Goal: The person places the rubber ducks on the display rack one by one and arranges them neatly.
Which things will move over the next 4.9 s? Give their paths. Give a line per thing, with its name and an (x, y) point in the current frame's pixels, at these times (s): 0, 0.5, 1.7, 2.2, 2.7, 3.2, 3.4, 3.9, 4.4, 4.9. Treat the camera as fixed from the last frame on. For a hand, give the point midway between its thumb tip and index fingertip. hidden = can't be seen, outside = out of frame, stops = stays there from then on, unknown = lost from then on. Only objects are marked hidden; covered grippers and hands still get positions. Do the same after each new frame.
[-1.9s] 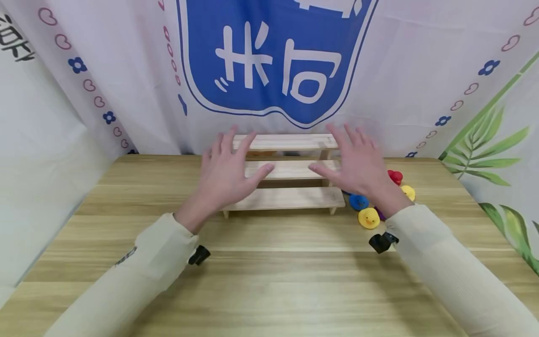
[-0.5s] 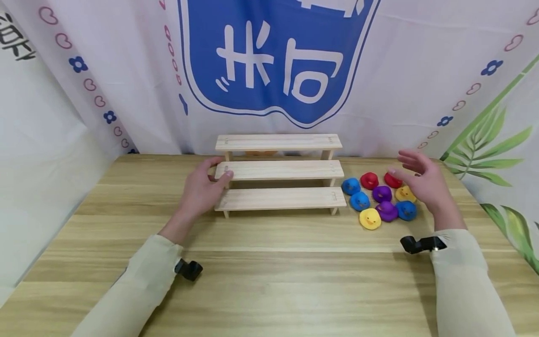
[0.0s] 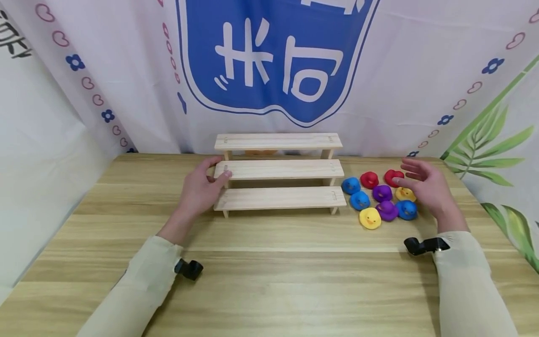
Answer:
red rubber duck: (393, 178) (393, 178) (394, 176) (391, 167) (379, 159) (363, 155) (354, 158) (333, 165) (317, 164) (295, 158)
right hand: (390, 167) (388, 172) (387, 173) (382, 164) (368, 156) (353, 154) (344, 156) (323, 163) (307, 162) (286, 157)

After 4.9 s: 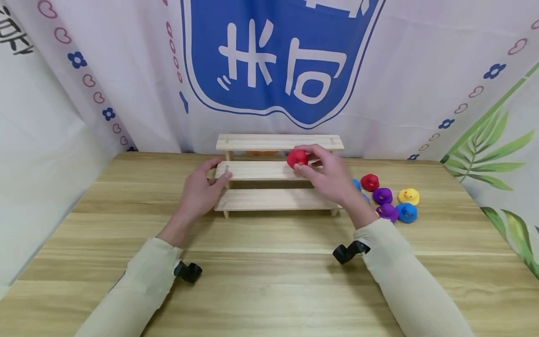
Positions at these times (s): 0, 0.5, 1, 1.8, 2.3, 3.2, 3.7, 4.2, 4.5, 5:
red rubber duck: (297, 159) (290, 154) (273, 150) (250, 142) stops
right hand: (288, 158) (279, 153) (263, 149) (239, 140) (238, 137) (267, 138) (300, 143) (334, 149) (351, 154) (368, 169)

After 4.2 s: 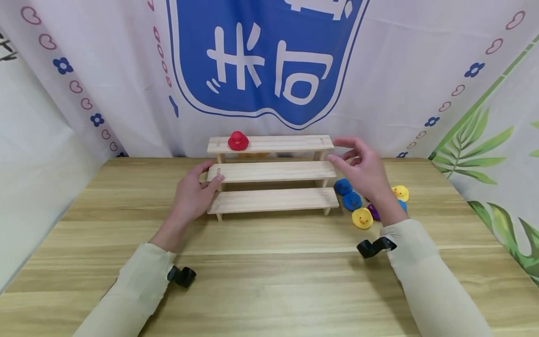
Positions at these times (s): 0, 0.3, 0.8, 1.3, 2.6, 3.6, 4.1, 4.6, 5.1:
red rubber duck: (360, 180) (360, 180) (360, 180) (360, 180) (359, 180) (360, 171) (346, 155) (318, 146) (301, 140)
right hand: (323, 148) (341, 154) (358, 167) (355, 175) (354, 180) (352, 169) (336, 154) (309, 145) (291, 140)

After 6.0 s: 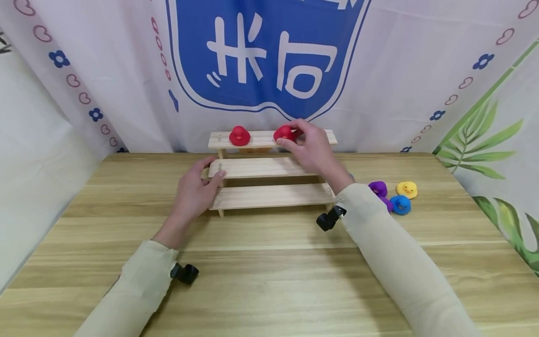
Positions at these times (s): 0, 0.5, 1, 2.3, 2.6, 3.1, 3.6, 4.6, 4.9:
right hand: (273, 135) (273, 134) (280, 137) (359, 147) (377, 151) (394, 166) (398, 179) stops

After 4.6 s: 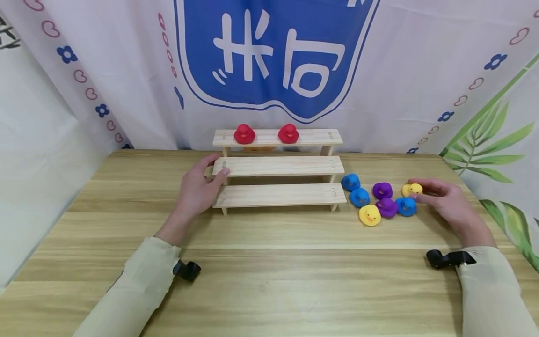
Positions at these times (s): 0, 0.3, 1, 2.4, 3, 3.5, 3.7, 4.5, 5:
yellow rubber duck: (412, 190) (413, 189) (415, 184) (372, 156) (356, 143) (340, 134) (332, 134) (324, 132) (324, 132)
right hand: (400, 186) (402, 183) (403, 179) (364, 153) (346, 139) (330, 132) (323, 132) (317, 130) (329, 127)

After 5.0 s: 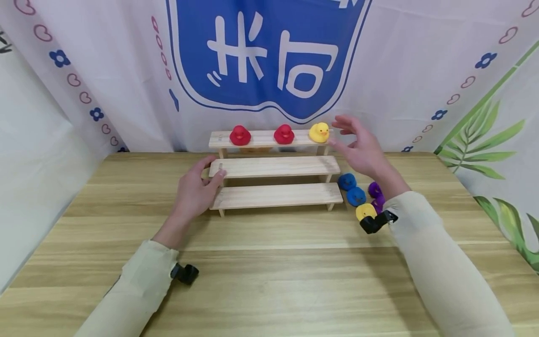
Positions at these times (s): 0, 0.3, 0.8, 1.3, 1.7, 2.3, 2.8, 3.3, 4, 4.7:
purple rubber duck: (375, 190) (375, 190) (375, 190) (375, 190) (375, 190) (375, 190) (379, 189) (377, 187) (376, 177) (352, 166)
right hand: (324, 127) (337, 137) (358, 157) (366, 172) (371, 175) (374, 186) (372, 186) (366, 184) (365, 175) (344, 165)

